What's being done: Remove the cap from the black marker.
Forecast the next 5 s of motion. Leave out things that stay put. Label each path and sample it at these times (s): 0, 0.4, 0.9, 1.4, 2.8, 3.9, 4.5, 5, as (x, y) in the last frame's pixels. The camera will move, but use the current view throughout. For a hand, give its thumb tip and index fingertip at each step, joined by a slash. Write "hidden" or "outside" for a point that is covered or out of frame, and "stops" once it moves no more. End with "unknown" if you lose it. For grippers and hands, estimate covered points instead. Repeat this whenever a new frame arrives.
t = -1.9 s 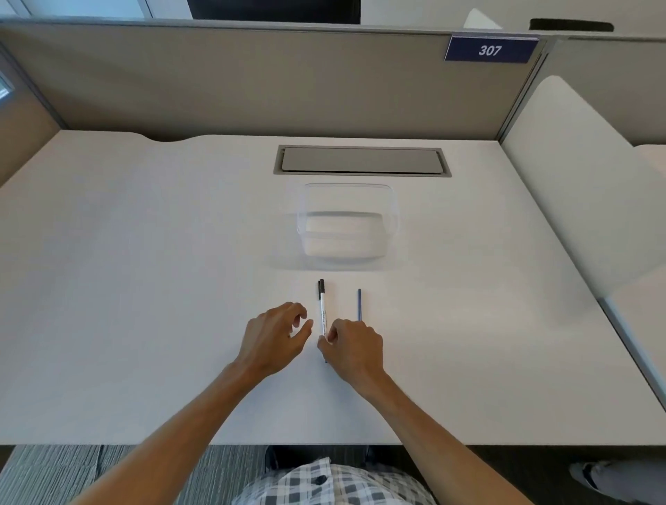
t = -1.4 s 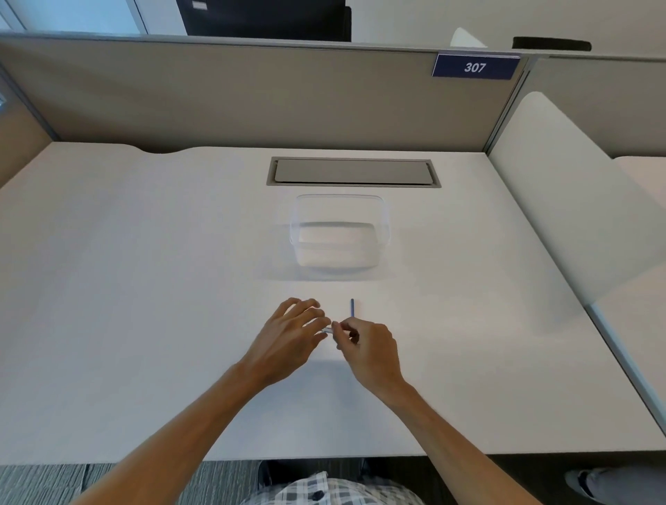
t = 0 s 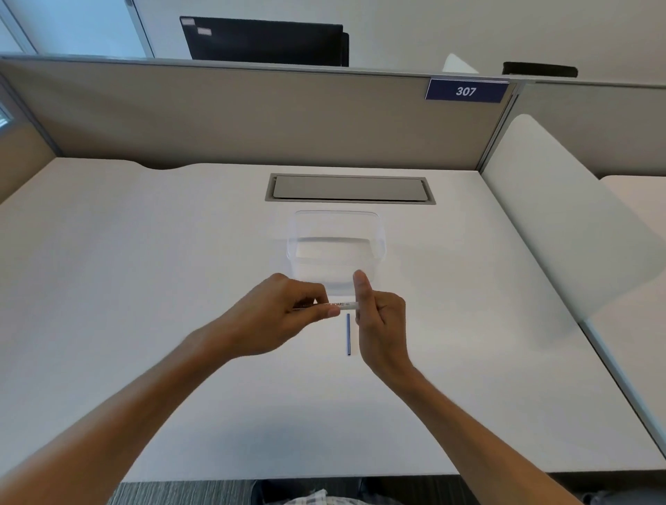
white marker with black cap: (321, 306) (333, 300) (339, 297) (327, 286) (313, 277) (311, 280) (305, 276) (301, 277)
left hand: (338, 305)/(321, 319) (337, 304)/(325, 309) (336, 298)/(325, 309) (328, 289)/(318, 289) (335, 288)/(330, 274) (329, 279)/(319, 283) (327, 278)/(317, 280) (323, 278)/(317, 279)
right hand: (357, 273)/(374, 325) (370, 265)/(377, 319) (363, 258)/(376, 304) (365, 259)/(370, 308) (365, 252)/(378, 296) (363, 262)/(365, 306) (362, 265)/(360, 302) (358, 276)/(353, 286)

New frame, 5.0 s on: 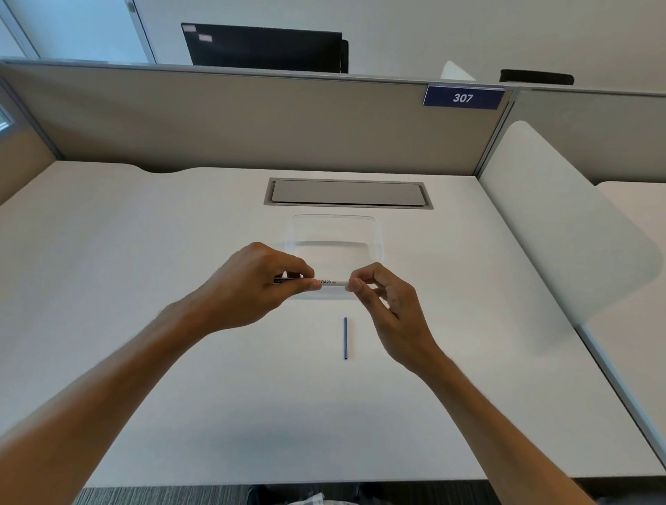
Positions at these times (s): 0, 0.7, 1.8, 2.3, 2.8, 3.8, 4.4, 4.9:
white marker with black cap: (298, 280) (298, 281) (297, 282) (300, 280) (299, 282) (302, 282) (300, 282) (319, 287)
left hand: (319, 281)/(314, 282) (319, 281)/(312, 281) (318, 282)/(311, 283) (323, 280)/(318, 280) (321, 282)/(316, 281) (324, 282)/(317, 284) (323, 283)/(316, 284) (332, 297)/(343, 273)
right hand: (354, 279)/(349, 289) (351, 282)/(346, 293) (354, 279)/(350, 301) (365, 267)/(354, 294) (357, 290)/(355, 287) (365, 266)/(353, 296) (356, 278)/(353, 288) (353, 260)/(371, 303)

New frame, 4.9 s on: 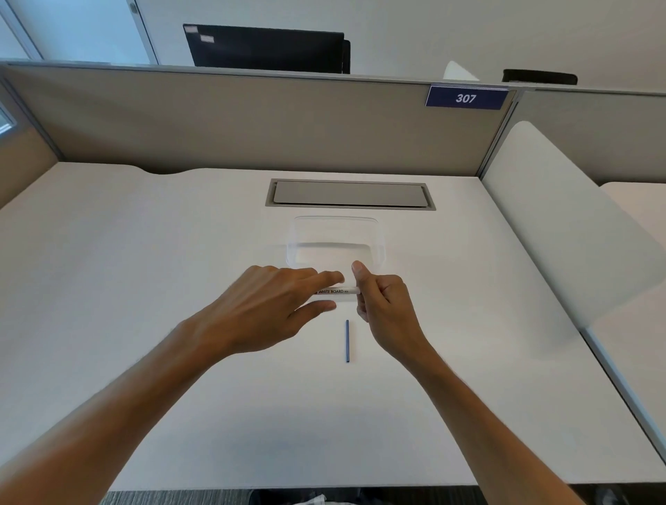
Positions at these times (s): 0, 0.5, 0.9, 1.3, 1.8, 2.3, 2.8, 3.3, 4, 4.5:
white marker with black cap: (321, 292) (311, 290) (307, 287) (292, 285) (291, 285) (296, 282) (291, 282) (292, 278) (286, 271) (286, 261)
small black end cap: hidden hidden hidden (343, 284) (346, 282) (349, 284) (350, 285) (352, 281) (348, 271) (346, 260)
left hand: (334, 302)/(345, 277) (345, 287)/(359, 288) (332, 291)/(361, 284) (329, 285)/(341, 281) (318, 284)/(328, 279) (317, 286)/(330, 276) (319, 285)/(322, 283) (320, 283)/(321, 280) (314, 274)/(316, 272) (314, 265)/(318, 263)
right hand: (355, 263)/(373, 308) (357, 261)/(367, 310) (352, 264)/(357, 295) (354, 269)/(347, 310) (360, 276)/(349, 286) (357, 279)/(355, 291) (360, 272)/(354, 301) (356, 267)/(353, 298) (364, 252)/(357, 285) (355, 256)/(349, 264)

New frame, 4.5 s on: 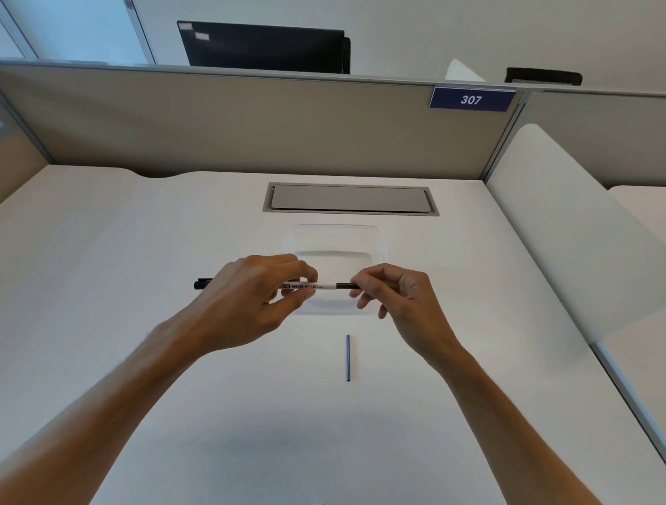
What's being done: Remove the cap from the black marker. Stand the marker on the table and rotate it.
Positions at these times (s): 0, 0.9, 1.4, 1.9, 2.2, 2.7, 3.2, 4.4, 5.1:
white marker with black cap: (283, 284) (278, 287) (267, 287) (261, 299) (247, 301) (246, 300) (270, 312) (286, 326) (324, 316)
small black end cap: (349, 285) (342, 288) (341, 295) (321, 340) (316, 352) stops
left hand: (313, 289)/(318, 286) (305, 290)/(309, 289) (296, 291)/(301, 289) (287, 302)/(293, 297) (274, 304)/(280, 300) (275, 303)/(280, 299) (298, 314)/(302, 311) (300, 326)/(303, 328) (246, 348)/(240, 331)
right hand: (358, 277)/(352, 286) (349, 294)/(348, 287) (358, 304)/(355, 302) (323, 350)/(327, 355) (315, 368)/(319, 371) (313, 368)/(322, 370) (346, 356)/(358, 359) (311, 328)/(314, 321) (311, 337)/(313, 336)

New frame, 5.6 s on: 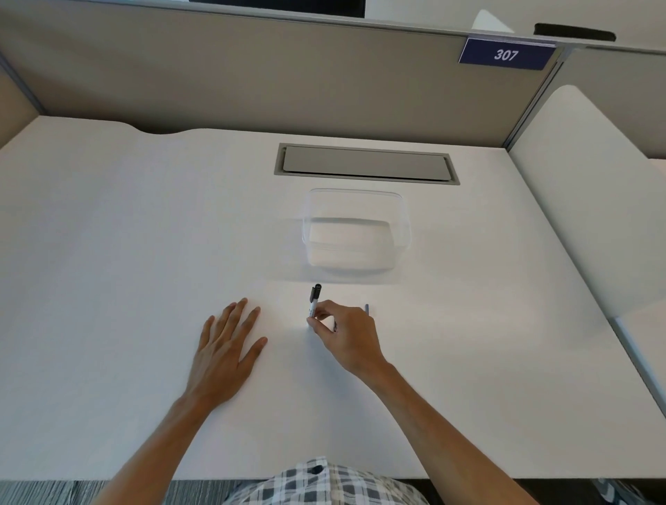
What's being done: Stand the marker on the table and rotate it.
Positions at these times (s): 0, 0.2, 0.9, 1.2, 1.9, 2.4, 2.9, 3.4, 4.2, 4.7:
white marker with black cap: (313, 305) (315, 304) (312, 312) (320, 290) (319, 299) (317, 311) (323, 281) (315, 295) (312, 304) (309, 312)
right hand: (312, 317)/(312, 314) (313, 314)/(313, 310) (312, 317)/(313, 313) (314, 301)/(317, 300) (313, 309)/(317, 306) (313, 322)/(315, 319) (313, 296)/(316, 298) (310, 306)/(313, 306) (307, 313)/(310, 313) (306, 323)/(309, 323)

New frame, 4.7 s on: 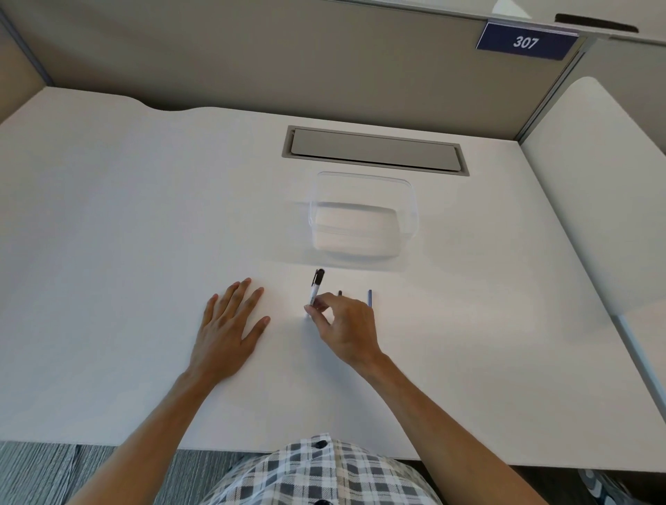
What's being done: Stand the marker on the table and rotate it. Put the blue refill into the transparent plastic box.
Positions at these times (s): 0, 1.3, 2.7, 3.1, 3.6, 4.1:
white marker with black cap: (313, 294) (316, 283) (315, 242) (326, 281) (310, 305) (277, 316)
blue refill: hidden (308, 309) (321, 287) stops
left hand: (262, 318)/(256, 287) (261, 318)/(257, 287) (262, 318)/(257, 288) (267, 309)/(261, 291) (300, 311)/(299, 300) (275, 319)/(273, 321)
right hand: (310, 304)/(312, 304) (313, 295)/(315, 294) (331, 260)/(330, 260) (339, 284)/(339, 279) (308, 307)/(308, 304) (336, 282)/(326, 277)

